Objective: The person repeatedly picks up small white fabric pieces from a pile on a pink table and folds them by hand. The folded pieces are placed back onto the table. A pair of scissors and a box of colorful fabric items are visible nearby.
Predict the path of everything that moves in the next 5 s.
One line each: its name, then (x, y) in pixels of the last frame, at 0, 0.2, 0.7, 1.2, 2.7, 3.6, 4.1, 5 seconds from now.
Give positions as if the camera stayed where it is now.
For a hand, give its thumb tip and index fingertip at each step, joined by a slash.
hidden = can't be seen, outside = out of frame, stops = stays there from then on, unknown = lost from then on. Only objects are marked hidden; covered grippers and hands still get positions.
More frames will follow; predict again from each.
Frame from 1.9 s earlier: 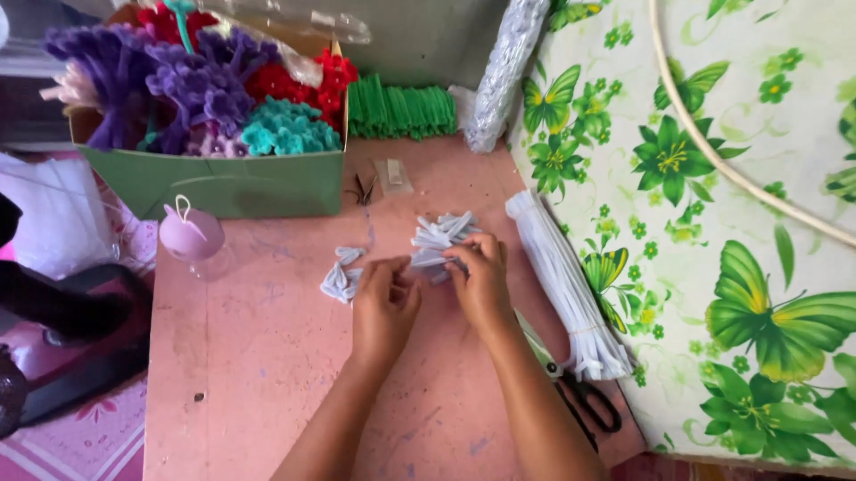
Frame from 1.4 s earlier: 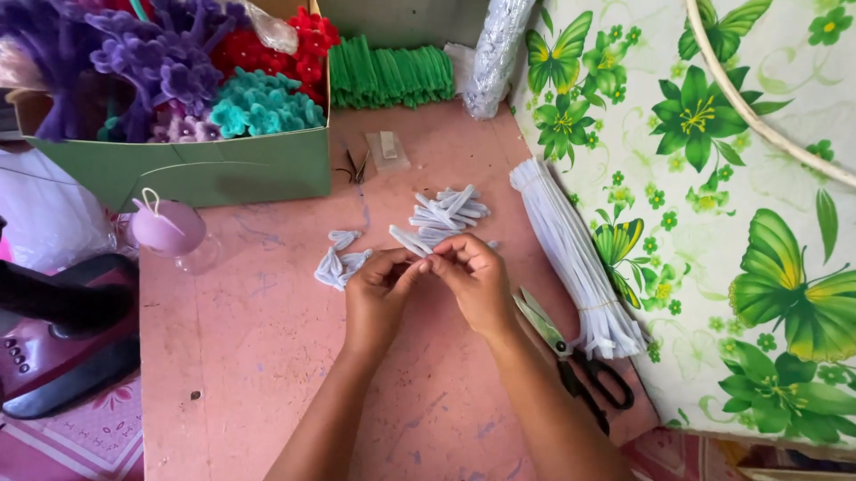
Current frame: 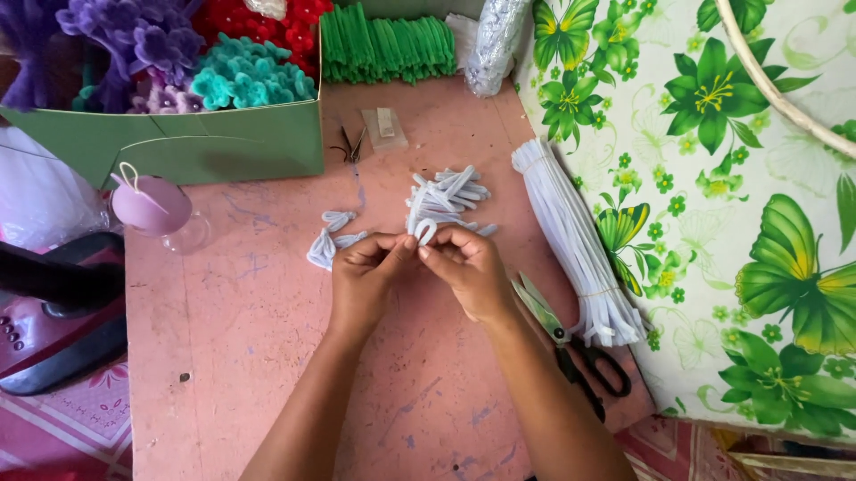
short white pipe cleaner piece: (425, 232) (427, 236) (431, 233) (442, 239) (431, 232) (427, 241) stops
left hand: (419, 236)/(419, 243) (419, 241)/(419, 247) (417, 243)/(420, 250) (413, 242)/(412, 245) (418, 242)/(417, 252) (419, 243)/(419, 245) (430, 249)/(426, 250) (425, 253)/(420, 248)
right hand: (417, 249)/(424, 244) (416, 254)/(428, 249) (422, 245)/(419, 235) (421, 248)/(426, 261) (421, 247)/(423, 234) (436, 238)/(435, 224) (441, 244)/(423, 237) (434, 243)/(431, 234)

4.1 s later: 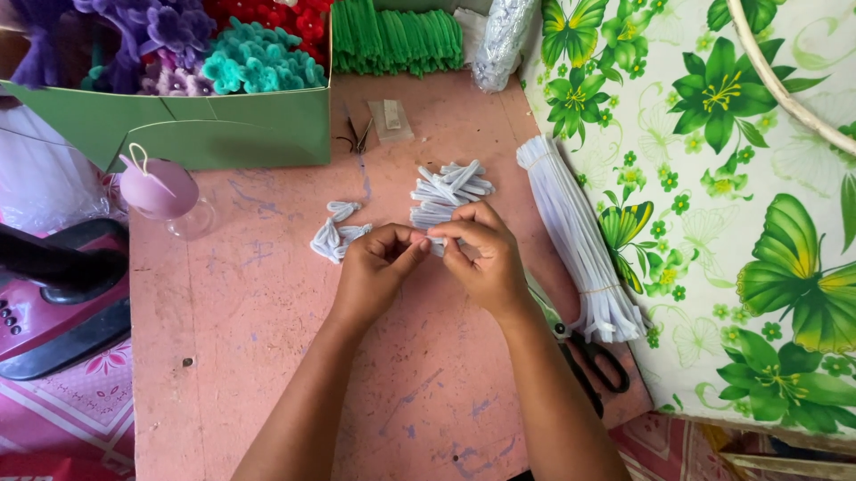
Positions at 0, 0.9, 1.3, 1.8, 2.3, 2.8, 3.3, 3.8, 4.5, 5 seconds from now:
short white pipe cleaner piece: (435, 243) (433, 240) (424, 254) (438, 241) (427, 254) (433, 219) (420, 221) (418, 225) (403, 221) (412, 226)
left hand: (435, 242)/(431, 243) (430, 246)/(425, 241) (415, 240)/(416, 246) (430, 243)/(426, 240) (421, 247)/(418, 251) (419, 226)/(420, 228) (424, 231)/(416, 221) (419, 227)/(415, 228) (410, 221)/(411, 234) (399, 212)/(406, 213)
right hand: (446, 237)/(430, 230) (440, 236)/(436, 227) (428, 243)/(422, 239) (433, 244)/(434, 223) (434, 242)/(427, 234) (429, 228)/(429, 221) (425, 236)/(427, 218) stops

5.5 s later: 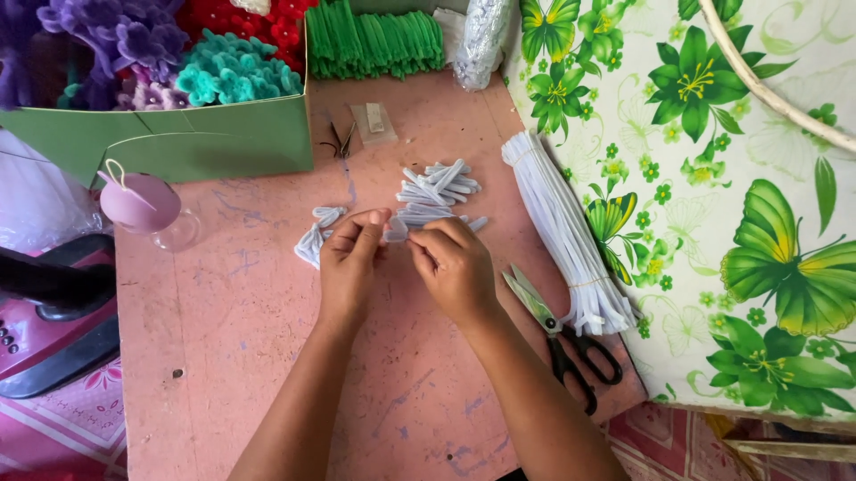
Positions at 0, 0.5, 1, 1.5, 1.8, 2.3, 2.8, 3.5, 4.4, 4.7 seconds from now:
short white pipe cleaner piece: (395, 230) (410, 221) (349, 231) stops
short white pipe cleaner piece: hidden hidden hidden (453, 223) (407, 212) (439, 227) (420, 211) (418, 231) (443, 228) (416, 221)
left hand: (376, 214)/(387, 220) (395, 225)/(398, 229) (441, 287)/(428, 294) (443, 274)/(436, 264) (411, 234)/(407, 225) (431, 254)/(429, 251) (408, 233)/(407, 238) (412, 245)/(408, 247) (413, 241)/(410, 241) (397, 232)/(400, 241)
right hand: (413, 238)/(412, 239) (421, 231)/(424, 231) (427, 220)/(437, 200) (448, 217)/(453, 210) (413, 242)/(414, 227) (439, 221)/(452, 194) (456, 207)/(457, 194) (415, 244)/(427, 219) (417, 240)/(424, 248) (413, 241)/(413, 221)

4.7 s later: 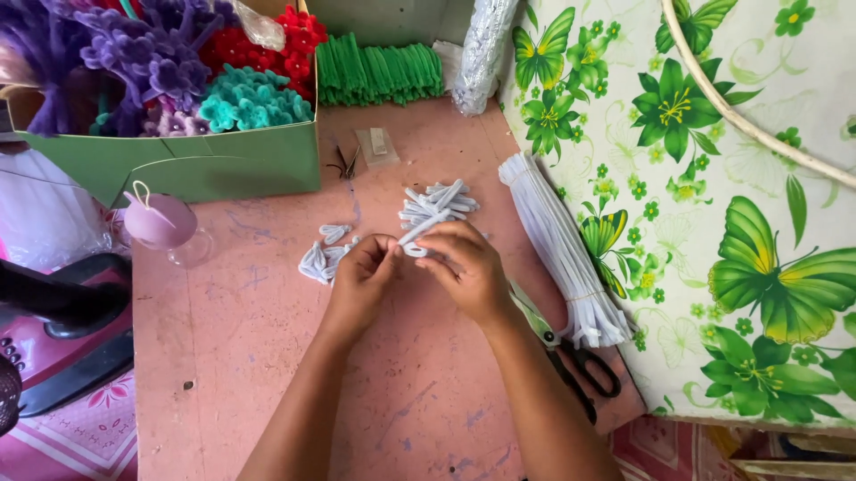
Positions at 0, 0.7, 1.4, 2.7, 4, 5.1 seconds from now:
short white pipe cleaner piece: (417, 238) (435, 233) (427, 235) (422, 247) (416, 257) (414, 251)
left hand: (399, 249)/(402, 257) (422, 257)/(415, 259) (413, 250)/(411, 257) (417, 252)/(412, 250) (412, 257)/(409, 254) (405, 248)/(403, 252)
right hand: (415, 257)/(415, 238) (419, 249)/(420, 254) (416, 252)/(414, 244) (434, 248)/(423, 237) (427, 243)/(423, 226) (413, 256)/(411, 237)

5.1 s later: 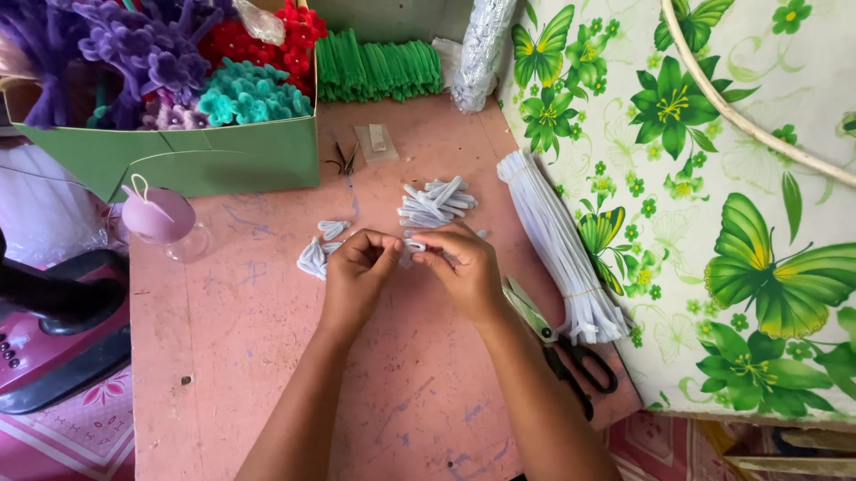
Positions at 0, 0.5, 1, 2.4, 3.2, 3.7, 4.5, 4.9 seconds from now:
short white pipe cleaner piece: (412, 247) (407, 238) (414, 232) (399, 225) (371, 237) stops
short white pipe cleaner piece: hidden hidden hidden hidden (439, 238) (457, 217) (424, 224) (414, 232)
left hand: (403, 243)/(401, 248) (392, 236)/(391, 237) (409, 245)/(399, 241) (407, 236)/(403, 235) (451, 300)/(447, 288) (435, 264)/(424, 249) (414, 250)/(415, 256) (408, 244)/(408, 247)
right hand: (411, 252)/(409, 233) (417, 248)/(421, 219) (414, 239)/(412, 236) (416, 237)/(411, 231) (429, 245)/(436, 236) (457, 219)/(476, 193) (454, 222)/(456, 206) (409, 253)/(417, 245)

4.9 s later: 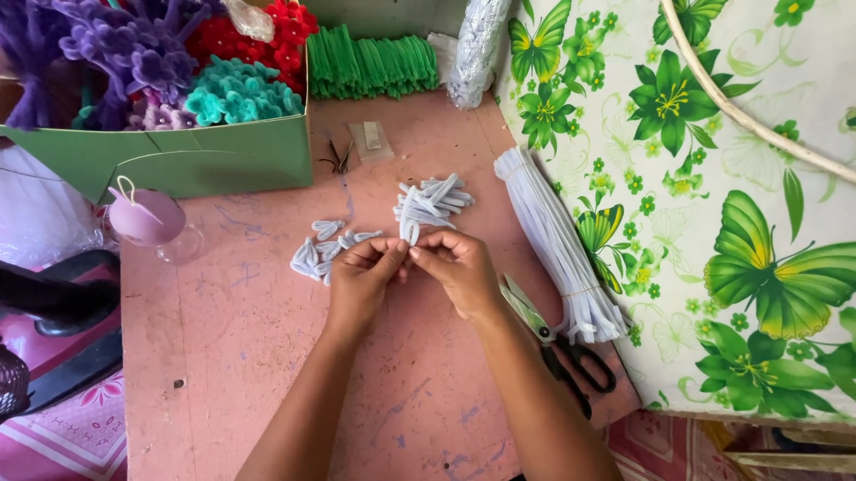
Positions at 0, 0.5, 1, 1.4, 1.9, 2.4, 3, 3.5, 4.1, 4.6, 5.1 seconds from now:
short white pipe cleaner piece: (409, 231) (419, 241) (428, 227) (407, 236) (437, 243) (431, 230) (419, 230) (413, 233) (427, 238) (423, 256) (406, 260)
left hand: (403, 243)/(404, 247) (410, 255)/(408, 256) (402, 247)/(404, 251) (390, 240)/(391, 248) (406, 251)/(403, 249) (413, 250)/(409, 252) (402, 242)/(401, 252) (397, 239)/(398, 248) (422, 251)/(418, 251) (417, 254)/(410, 254) (397, 250)/(397, 254)
right hand: (404, 253)/(412, 244) (408, 252)/(409, 237) (415, 245)/(410, 240) (408, 251)/(416, 239) (412, 251)/(417, 261) (415, 241)/(414, 248) (409, 249)/(411, 237) (408, 254)/(422, 222) (428, 230)/(435, 214) (433, 256)/(418, 244) (412, 257)/(408, 245)

